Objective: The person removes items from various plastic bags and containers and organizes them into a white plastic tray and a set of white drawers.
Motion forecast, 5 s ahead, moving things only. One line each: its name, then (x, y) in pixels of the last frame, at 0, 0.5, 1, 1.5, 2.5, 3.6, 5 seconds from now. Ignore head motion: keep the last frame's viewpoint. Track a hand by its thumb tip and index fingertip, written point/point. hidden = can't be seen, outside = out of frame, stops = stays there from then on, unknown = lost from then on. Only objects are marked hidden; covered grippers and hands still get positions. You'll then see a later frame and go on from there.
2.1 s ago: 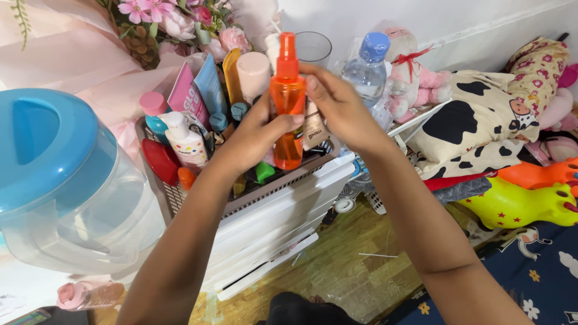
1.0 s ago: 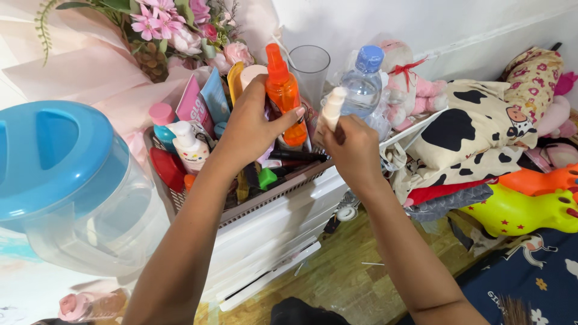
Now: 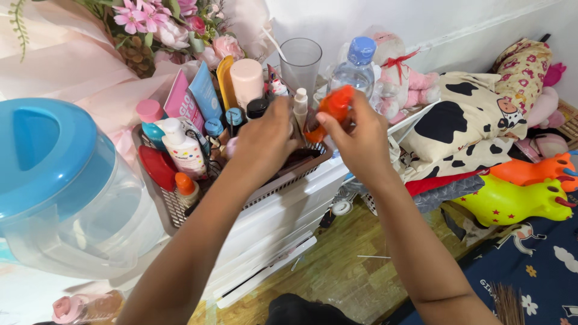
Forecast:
orange spray bottle: (330, 113) (323, 113) (315, 122) (291, 121) (280, 141) stops
bunch of eyelash curler, wooden tool and purple cloth: (233, 146) (225, 156) (180, 154) (221, 211) (223, 215) (221, 210) (179, 174)
bunch of black and red makeup sticks: hidden hidden (264, 117) (244, 124) (213, 133) (233, 122) (279, 107)
bunch of matte lipsticks: hidden hidden hidden hidden hidden (268, 138) (293, 133)
left hand: (299, 149)/(291, 114) (264, 164)/(264, 159) (236, 144)/(234, 143) (250, 157)/(237, 153) (234, 157)/(224, 148) (222, 135)/(221, 130) (203, 173)/(177, 164)
right hand: (319, 116)/(333, 95) (315, 115)/(331, 96) (305, 118)/(323, 93) (291, 124)/(298, 91) (293, 202)/(266, 167) (259, 99)/(256, 104) (284, 94)/(286, 89)

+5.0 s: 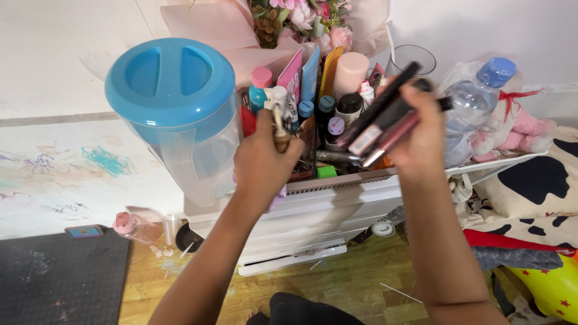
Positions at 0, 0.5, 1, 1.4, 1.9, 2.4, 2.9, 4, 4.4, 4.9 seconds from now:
white plastic drawer: (303, 209) (303, 209) (303, 209) (314, 218) (321, 223) (334, 228) (333, 229) (313, 216) stops
white plastic drawer: (296, 233) (296, 233) (296, 233) hidden hidden hidden hidden (321, 262) (317, 261) (308, 242)
bunch of eyelash curler, wooden tool and purple cloth: (280, 135) (227, 197) (239, 204) (276, 233) (269, 232) (292, 228) (265, 225) (314, 260) (313, 259) hidden
bunch of black and red makeup sticks: (381, 104) (259, 132) (256, 151) (259, 144) stops
bunch of matte lipsticks: (384, 134) (265, 168) (264, 167) (269, 148) stops
left hand: (297, 141)/(277, 126) (245, 201)/(221, 181) (255, 206)/(240, 189) (279, 238)/(277, 213) (275, 238)/(268, 220) (295, 235)/(297, 217) (271, 228)/(271, 225) (312, 266)/(309, 250) (320, 248)/(307, 230) (304, 268)/(307, 270)
right hand: (407, 91)/(410, 87) (251, 142)/(258, 121) (248, 173)/(274, 116) (313, 240)/(309, 232) (322, 244)/(320, 239) (334, 254)/(329, 249) (324, 245)/(316, 247) (326, 269)/(321, 268) (325, 273)/(320, 275) (313, 252)/(304, 250)

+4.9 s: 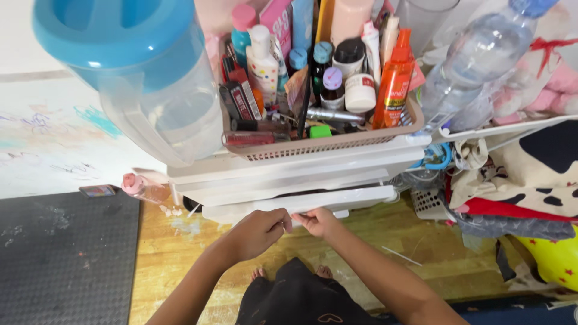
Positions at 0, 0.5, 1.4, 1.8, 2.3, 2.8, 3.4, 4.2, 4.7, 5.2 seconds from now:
white plastic drawer: (300, 201) (278, 208) stops
silver makeup tube: (335, 116) (335, 116) (335, 116) (335, 116) (335, 116) (328, 101) (319, 83) (263, 110) (230, 100) (237, 93)
thin black makeup pencil: (304, 108) (299, 78) (324, 123) (321, 123) hidden hidden hidden hidden hidden hidden
left hand: (281, 225)/(285, 227) (295, 109)/(286, 86) (282, 139)/(294, 127) (301, 159)/(283, 138) (301, 82)/(303, 72) (304, 98)/(302, 89) (284, 74)/(272, 50) (227, 161)/(219, 152) (245, 170)/(230, 152) (243, 163)/(240, 152)
right hand: (304, 211)/(296, 209) (323, 139)/(313, 129) (349, 123)/(336, 113) (330, 142)/(328, 136) (330, 86)/(326, 61) (331, 77)/(329, 54) (311, 106)/(311, 90) (253, 125)/(251, 109) (220, 115)/(242, 66) (220, 116)/(232, 70)

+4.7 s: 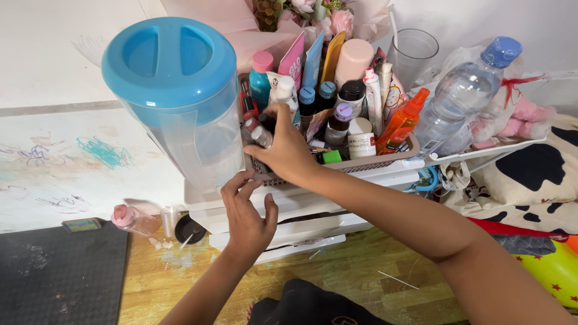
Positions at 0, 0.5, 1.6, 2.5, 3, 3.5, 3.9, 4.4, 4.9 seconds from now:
clear pitcher with blue lid: (182, 101) (182, 101) (182, 101) (167, 99) (50, 103) (51, 124) (103, 127) (101, 120) (88, 118)
brown plastic basket of cosmetics: (327, 140) (327, 140) (327, 140) (327, 140) (325, 137) (313, 142) (317, 151) (305, 159) (287, 147)
silver makeup tube: (259, 135) (266, 129) hidden (225, 186) stops
left hand: (268, 195)/(258, 179) (269, 188)/(272, 179) (269, 164)/(265, 133) (160, 128)/(169, 137) (11, 154)/(61, 174) outside/(47, 211) (42, 177)/(86, 197) (44, 171)/(84, 194) (26, 169)/(61, 189)
right hand: (246, 147)/(266, 105) (246, 148)/(256, 108) (273, 161)/(265, 121) (419, 160)/(423, 154) (306, 178)/(315, 169) (296, 180)/(304, 175) (307, 195)/(313, 191) (295, 204)/(300, 201) (271, 195)/(275, 192)

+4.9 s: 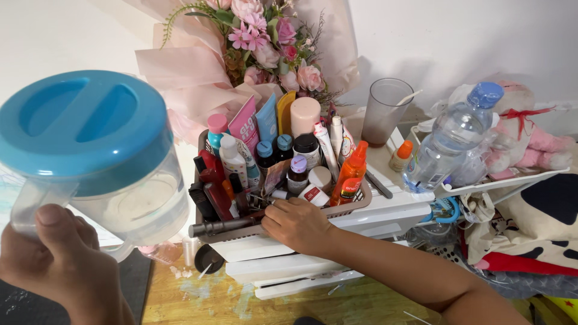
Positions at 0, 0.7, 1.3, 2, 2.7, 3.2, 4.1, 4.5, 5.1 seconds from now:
clear pitcher with blue lid: (101, 161) (98, 112) (356, 91) (435, 121) (381, 101) (359, 101) (376, 127) (376, 126) (381, 118)
water bottle with blue cap: (452, 135) (452, 135) (452, 135) (490, 157) (429, 124) (450, 129) (465, 98) (439, 76) (433, 56)
brown plastic basket of cosmetics: (280, 185) (268, 190) stops
metal spoon and fork: (377, 184) (372, 168) (391, 206) (494, 155) (439, 136) (460, 133) (462, 105) (426, 95) (417, 86)
left hand: (44, 206)/(72, 222) (20, 175)/(66, 211) (250, 66)/(256, 116) (423, 144)/(410, 133) (348, 119)/(339, 143) (328, 119)/(317, 164) (387, 159)/(380, 151) (379, 155)/(367, 142) (392, 146)/(381, 141)
right hand: (269, 228)/(274, 226) (364, 171)/(367, 161) (399, 238)/(398, 211) (441, 164)/(462, 135) (386, 161)/(407, 129) (400, 158)/(423, 128) (406, 141)/(428, 110) (387, 127)/(404, 101) (389, 106)/(388, 95)

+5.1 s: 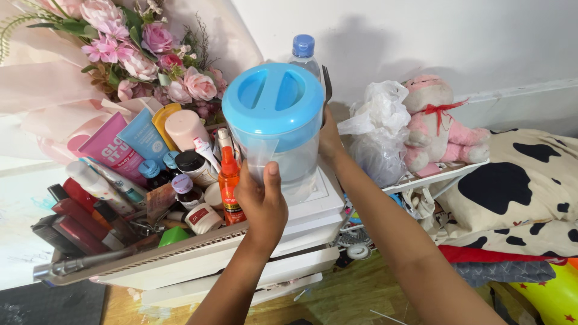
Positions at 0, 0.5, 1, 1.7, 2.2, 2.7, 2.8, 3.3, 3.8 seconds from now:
water bottle with blue cap: (305, 63) (291, 57) (289, 56) hidden hidden hidden hidden hidden hidden
metal spoon and fork: (326, 90) (316, 73) (348, 107) (327, 175) (322, 177) (327, 188) (327, 188) hidden hidden
left hand: (274, 165)/(271, 158) (284, 159)/(282, 154) (297, 197)/(271, 185) (273, 261)/(270, 262) (249, 279)/(248, 278) outside (95, 323)/(89, 319) (141, 304)/(153, 295) (158, 296)/(170, 286)
right hand: (305, 113)/(309, 100) (304, 122)/(304, 107) (340, 136)/(334, 124) (321, 166)/(321, 144) (322, 159)/(326, 149) (336, 261)/(347, 255) (343, 259)/(355, 252) (344, 248)/(347, 241) (354, 262)/(354, 255)

